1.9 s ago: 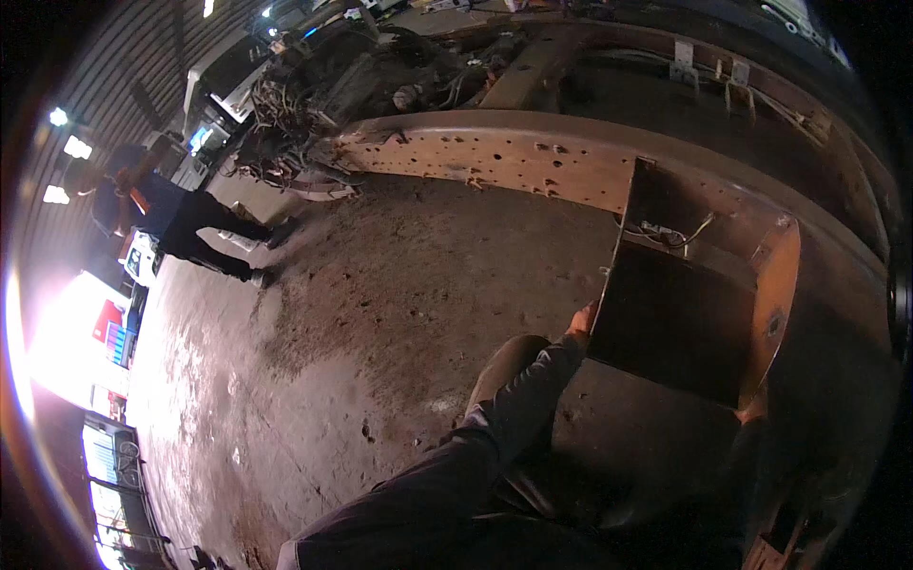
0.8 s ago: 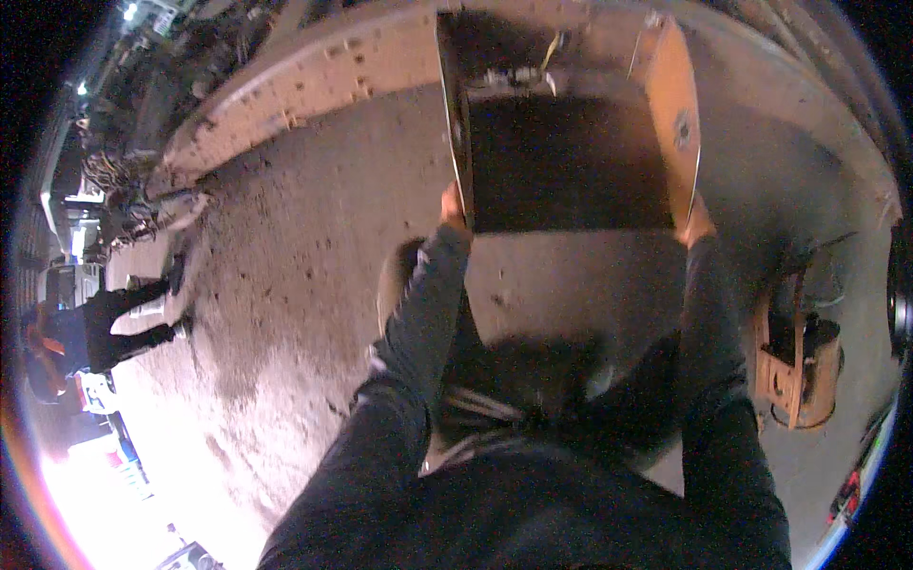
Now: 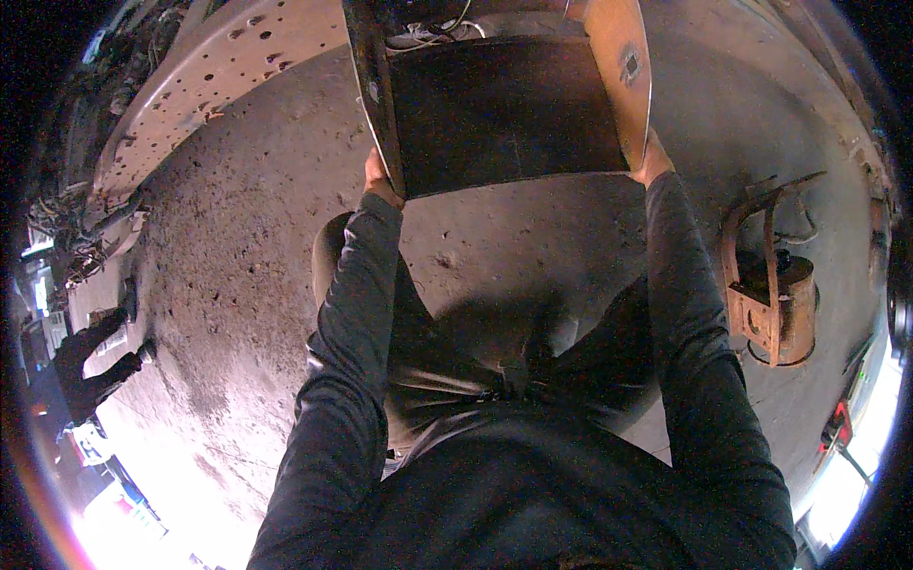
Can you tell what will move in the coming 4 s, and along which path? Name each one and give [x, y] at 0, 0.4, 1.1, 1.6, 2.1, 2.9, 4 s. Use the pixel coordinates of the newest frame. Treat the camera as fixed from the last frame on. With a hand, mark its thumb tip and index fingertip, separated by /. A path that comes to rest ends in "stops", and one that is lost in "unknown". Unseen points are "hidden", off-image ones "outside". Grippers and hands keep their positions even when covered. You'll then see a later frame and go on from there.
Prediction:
right hand: [618, 139]/[623, 117] [617, 159]/[625, 119] [623, 138]/[629, 118] [618, 154]/[629, 121] [626, 139]/[627, 121] [619, 152]/[630, 123] [621, 150]/[632, 124]

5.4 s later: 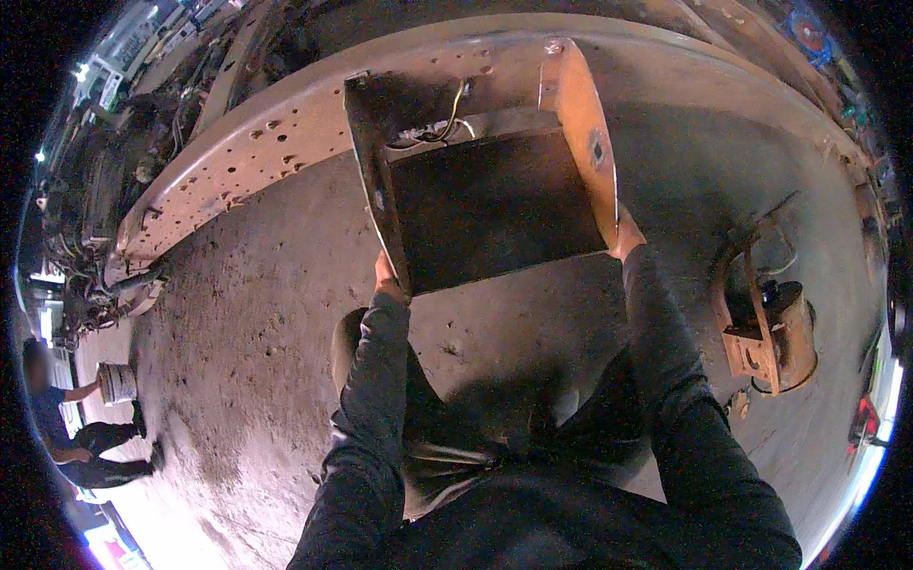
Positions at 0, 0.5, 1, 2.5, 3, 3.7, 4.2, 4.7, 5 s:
left hand: [388, 238]/[409, 233] [383, 240]/[402, 228] [383, 241]/[399, 230] [334, 245]/[344, 239] [364, 224]/[373, 214] [395, 226]/[380, 221] [387, 231]/[380, 226] [387, 226]/[376, 217] [391, 223]/[377, 215]
right hand: [594, 213]/[593, 197] [590, 202]/[578, 202] [592, 206]/[579, 201] [675, 113]/[663, 108] [604, 128]/[621, 127] [598, 136]/[616, 146] [592, 141]/[602, 147] [596, 138]/[609, 147] [593, 136]/[608, 143]

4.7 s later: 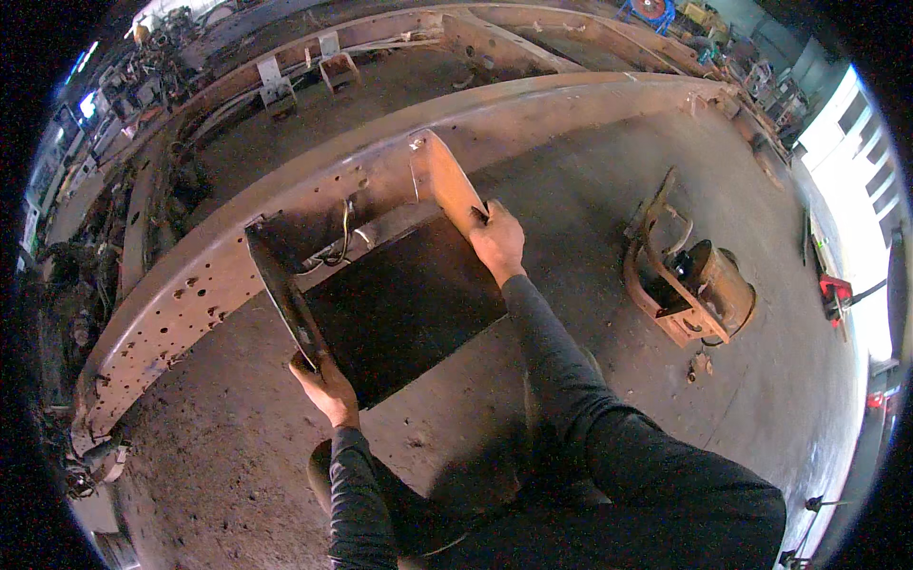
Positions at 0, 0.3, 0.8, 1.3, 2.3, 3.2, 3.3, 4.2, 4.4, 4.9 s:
left hand: [320, 354]/[307, 348] [322, 350]/[307, 346] [319, 351]/[301, 347] [320, 351]/[303, 348] [311, 366]/[325, 364] [326, 360]/[346, 349] [327, 357]/[347, 347] [327, 357]/[347, 342] [326, 358]/[345, 343] [325, 364]/[342, 352]
right hand: [476, 211]/[489, 214] [472, 210]/[488, 210] [473, 211]/[485, 211] [472, 211]/[486, 211] [509, 206]/[499, 214] [506, 258]/[500, 251] [507, 256]/[500, 248] unknown

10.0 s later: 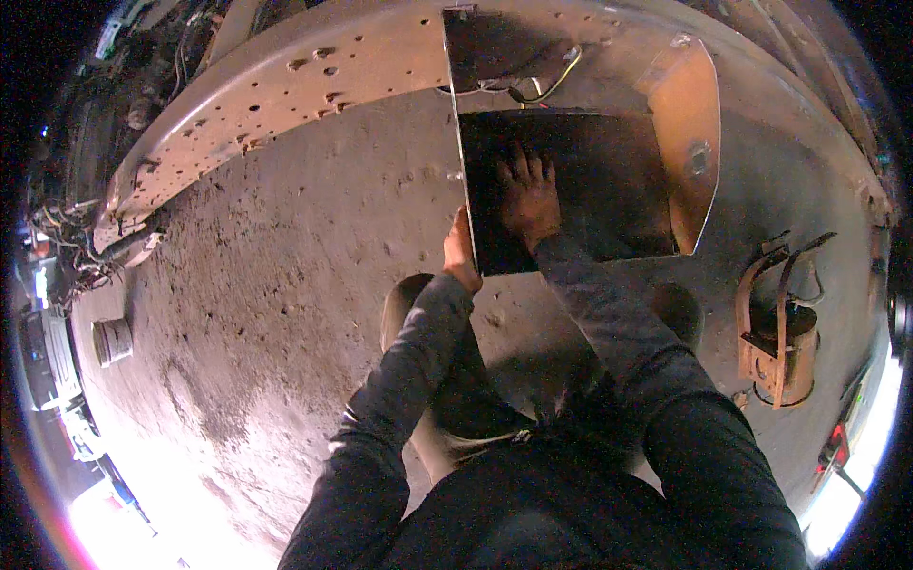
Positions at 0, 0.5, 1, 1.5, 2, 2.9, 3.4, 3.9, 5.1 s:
right hand: [502, 194]/[499, 157] [500, 196]/[501, 158] [757, 173]/[757, 165] [650, 232]/[658, 200] [643, 237]/[666, 196] stops

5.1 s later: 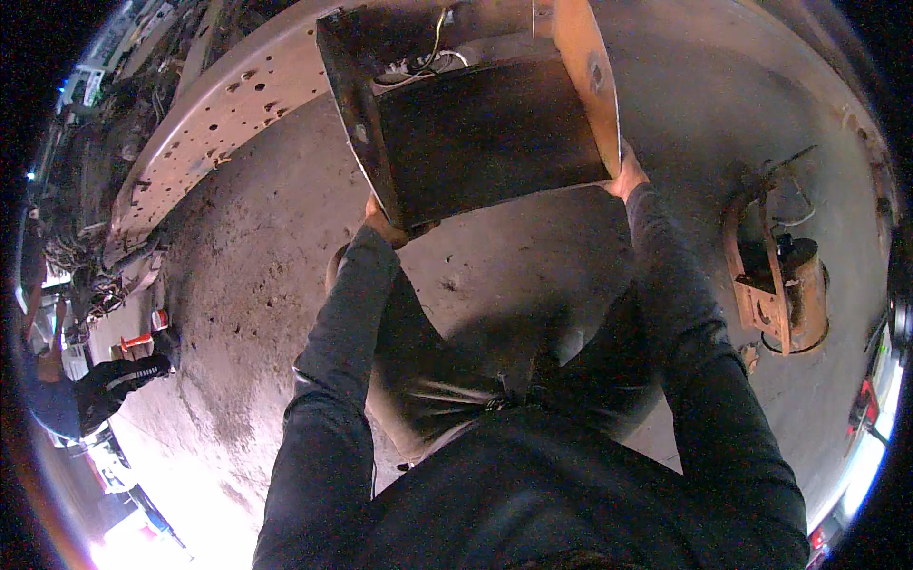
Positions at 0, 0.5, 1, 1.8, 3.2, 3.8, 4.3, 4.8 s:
dark rectangular metal plate: [488, 137] [488, 137] [487, 135] [492, 136] [491, 131] [481, 135] [488, 142] [492, 160]
left hand: [391, 183]/[423, 175] [379, 179]/[413, 174] [384, 179]/[417, 173] [390, 181]/[423, 177] [401, 169]/[428, 167] [364, 173]/[373, 173] [317, 187]/[328, 179] [387, 266]/[401, 267]
right hand: [593, 185]/[614, 136] [594, 185]/[607, 137] [594, 189]/[613, 136] [602, 187]/[620, 140] [659, 124]/[653, 126] [503, 207]/[502, 184] [500, 201]/[490, 187] [507, 223]/[501, 212]

